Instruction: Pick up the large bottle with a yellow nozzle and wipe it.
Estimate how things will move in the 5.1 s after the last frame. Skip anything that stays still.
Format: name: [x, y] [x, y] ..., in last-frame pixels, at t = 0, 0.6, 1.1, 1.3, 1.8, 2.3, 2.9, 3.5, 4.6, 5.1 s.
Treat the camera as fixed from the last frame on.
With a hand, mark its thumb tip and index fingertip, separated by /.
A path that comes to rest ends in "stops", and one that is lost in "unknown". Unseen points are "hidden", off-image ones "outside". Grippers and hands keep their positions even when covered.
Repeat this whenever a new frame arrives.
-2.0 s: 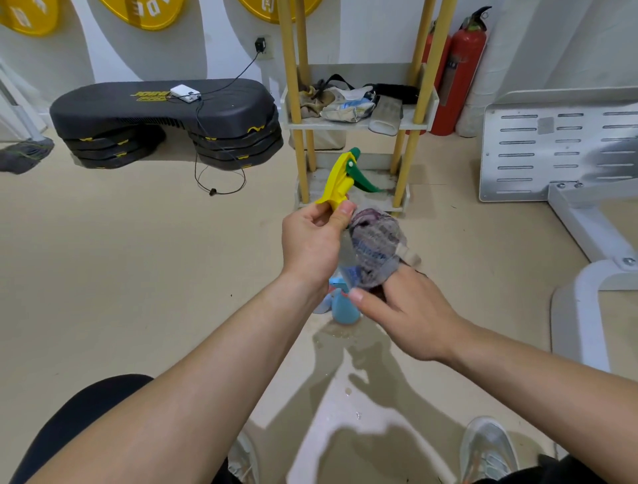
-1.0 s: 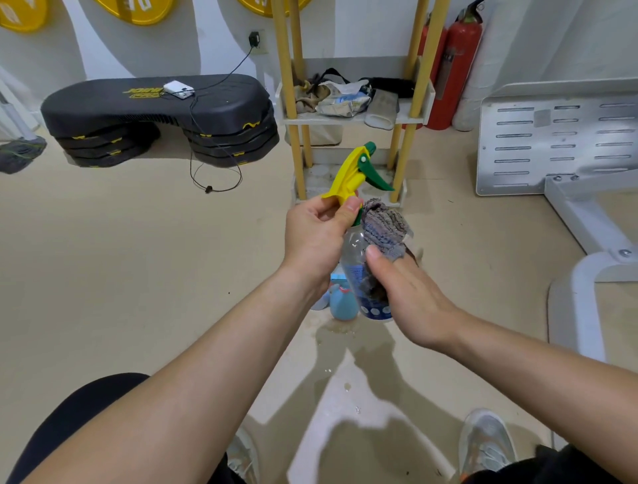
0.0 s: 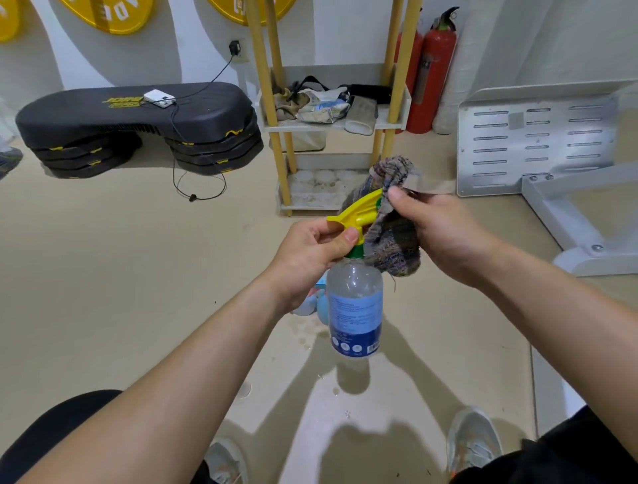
clear spray bottle with yellow nozzle: [355, 284] [352, 287] [347, 301] [345, 297] [347, 295] [342, 253] [332, 258] [343, 259] [327, 237] [328, 236]
gray striped cleaning rag: [393, 218] [394, 222] [395, 245] [392, 239] [400, 239] [404, 227] [354, 219] [357, 220] [347, 196] [364, 198]
left hand: [353, 234]/[361, 238] [357, 240]/[366, 242] [362, 261]/[375, 251] [359, 257]/[371, 251] [358, 248]/[368, 247] [321, 203]/[330, 198] [310, 195]/[322, 199] [315, 184]/[331, 190] [343, 205]/[318, 212] [333, 204]/[339, 217]
right hand: [385, 192]/[370, 195] [374, 212]/[378, 197] [376, 244]/[372, 232] [389, 240]/[368, 228] [381, 203]/[380, 204] [423, 177]/[392, 193] [341, 225]/[318, 238] [361, 213]/[328, 228] [354, 200]/[326, 227] [350, 199]/[322, 226]

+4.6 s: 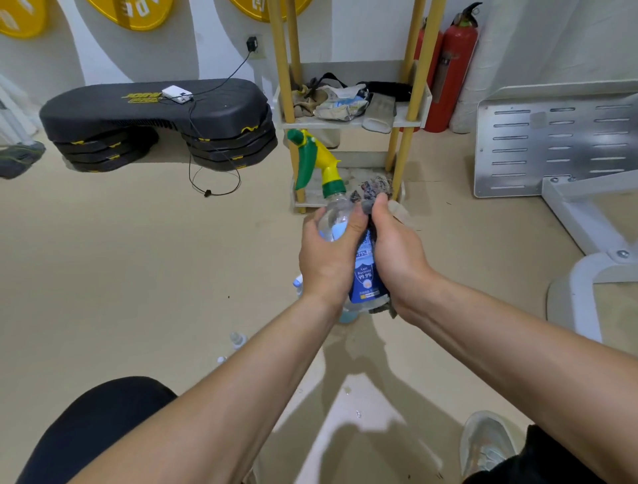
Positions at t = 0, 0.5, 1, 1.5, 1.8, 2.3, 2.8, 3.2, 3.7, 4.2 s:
clear spray bottle with yellow nozzle: [349, 234] [351, 234] [327, 226] [362, 227] [341, 232] [362, 237] [325, 227] [356, 235] [362, 240] [368, 253]
gray striped cleaning rag: [371, 194] [389, 197] [361, 210] [405, 194] [369, 211] [384, 174] [352, 238] [388, 193] [388, 194] [377, 199]
left hand: [368, 203]/[340, 210] [357, 202]/[360, 215] [329, 195]/[359, 210] [331, 185]/[339, 232] [329, 176]/[354, 211] [349, 196]/[375, 213] [314, 179]/[346, 207] [343, 187]/[365, 206] [338, 201]/[361, 230] [365, 209]/[375, 225]
right hand: [378, 198]/[349, 224] [374, 197]/[345, 224] [346, 218]/[330, 221] [385, 193]/[349, 229] [358, 212]/[327, 229] [381, 178]/[348, 201] [338, 254]/[338, 218] [383, 197]/[352, 213] [378, 197]/[350, 224] [374, 205]/[355, 218]

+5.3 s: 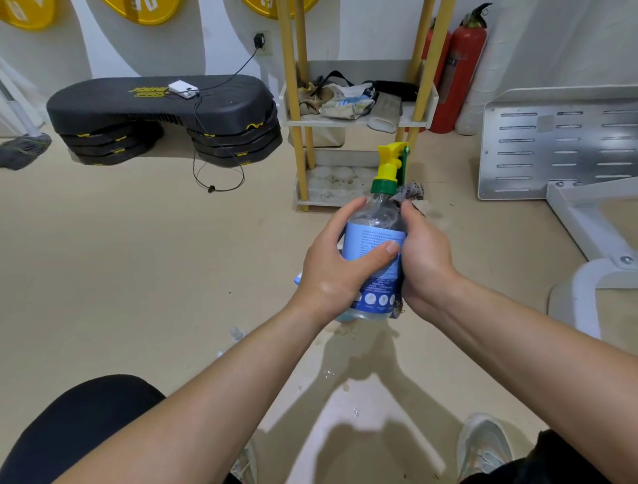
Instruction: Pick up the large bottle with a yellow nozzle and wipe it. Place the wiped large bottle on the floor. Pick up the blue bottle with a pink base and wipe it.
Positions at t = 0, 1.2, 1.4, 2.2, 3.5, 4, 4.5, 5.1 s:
clear spray bottle with yellow nozzle: [376, 239] [287, 363] [283, 362] [279, 357] stops
gray striped cleaning rag: [410, 196] [317, 398] [310, 398] [302, 382] [376, 334] [374, 280] [340, 285] [334, 284]
blue spray bottle with pink base: [345, 317] [345, 317] [345, 317] [345, 317] [345, 317] [346, 294] [333, 295] [331, 295]
left hand: [394, 248]/[363, 200] [311, 372]/[276, 353] [295, 365]/[274, 355] [285, 357]/[276, 346] [371, 339]/[378, 343] [350, 298]/[342, 290] [343, 296]/[345, 291] [343, 301]/[345, 303]
right hand: [400, 202]/[374, 210] [308, 353]/[306, 365] [303, 359]/[298, 372] [299, 361]/[291, 371] [366, 325]/[367, 328] [376, 282]/[378, 270] [344, 291]/[341, 273] [337, 285]/[329, 273]

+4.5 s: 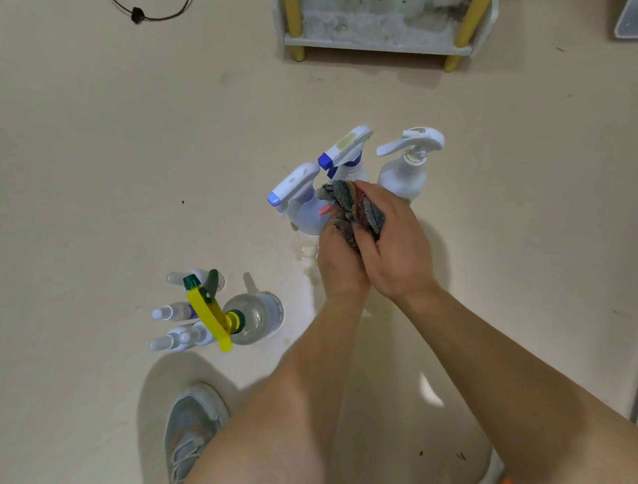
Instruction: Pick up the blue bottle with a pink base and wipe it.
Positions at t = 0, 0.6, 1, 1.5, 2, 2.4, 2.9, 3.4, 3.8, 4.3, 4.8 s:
gray striped cleaning rag: [353, 210] [342, 208] [414, 227] [461, 221] hidden hidden hidden hidden hidden hidden hidden
blue spray bottle with pink base: [339, 222] [336, 220] [368, 219] [401, 233] [337, 156] outside hidden [358, 39] outside outside outside
left hand: [357, 222]/[360, 215] [356, 231]/[358, 234] [381, 220]/[378, 215] [419, 191]/[427, 207] unknown
right hand: [360, 223]/[357, 186] [347, 212]/[333, 186] [418, 237]/[413, 213] [482, 148]/[413, 171] unknown

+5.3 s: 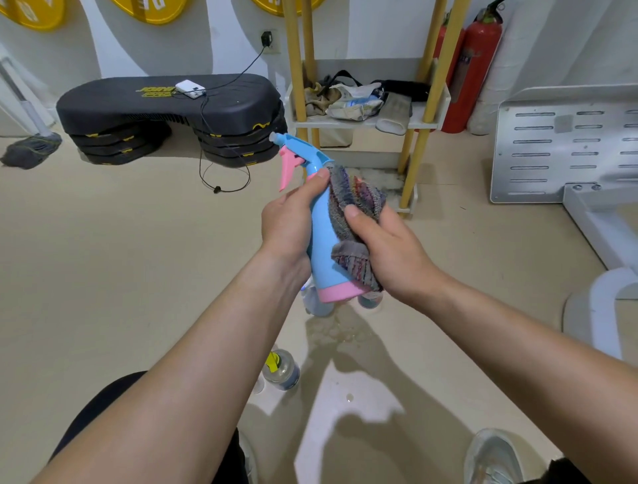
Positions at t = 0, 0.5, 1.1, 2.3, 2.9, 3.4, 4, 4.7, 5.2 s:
gray striped cleaning rag: [354, 222] [357, 223] [387, 205] [349, 251] [368, 241] [351, 234] [357, 238] [368, 249] [364, 262]
blue spray bottle with pink base: [325, 228] [328, 231] [328, 220] [311, 204] [311, 222] [325, 224] [341, 237] [342, 242] [335, 248]
left hand: [334, 175]/[335, 188] [330, 177]/[331, 194] [304, 180]/[332, 198] [280, 172]/[288, 183] [292, 162]/[318, 186] [333, 175]/[343, 196] [341, 193]/[360, 215] [334, 186]/[340, 217] [329, 197]/[331, 203]
right hand: [344, 201]/[337, 182] [352, 202]/[347, 204] [396, 192]/[370, 191] [365, 214]/[340, 221] [319, 232]/[317, 234] [345, 193]/[334, 189] [356, 199]/[357, 190] [366, 201]/[346, 239] [354, 216]/[333, 235]

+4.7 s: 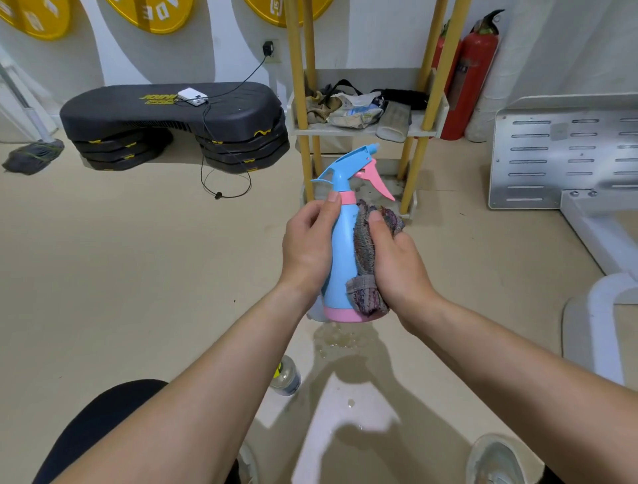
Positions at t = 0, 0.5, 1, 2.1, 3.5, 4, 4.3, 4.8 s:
gray striped cleaning rag: [371, 254] [367, 267] [371, 265] [359, 260] [355, 252] [355, 257] [345, 259] [374, 280]
blue spray bottle with pink base: [345, 247] [338, 254] [349, 255] [323, 246] [318, 230] [322, 235] [324, 239] [327, 239]
left hand: [337, 193]/[343, 223] [333, 203]/[334, 210] [353, 200]/[347, 216] [322, 198]/[334, 203] [308, 187]/[322, 192] [312, 182]/[303, 201] [322, 187]/[330, 208] [319, 176]/[323, 198]
right hand: [369, 208]/[349, 244] [357, 222]/[337, 241] [357, 224]/[341, 240] [349, 234]/[355, 202] [356, 249]/[343, 212] [345, 217]/[336, 208] [336, 226]/[333, 193] [352, 229]/[328, 239]

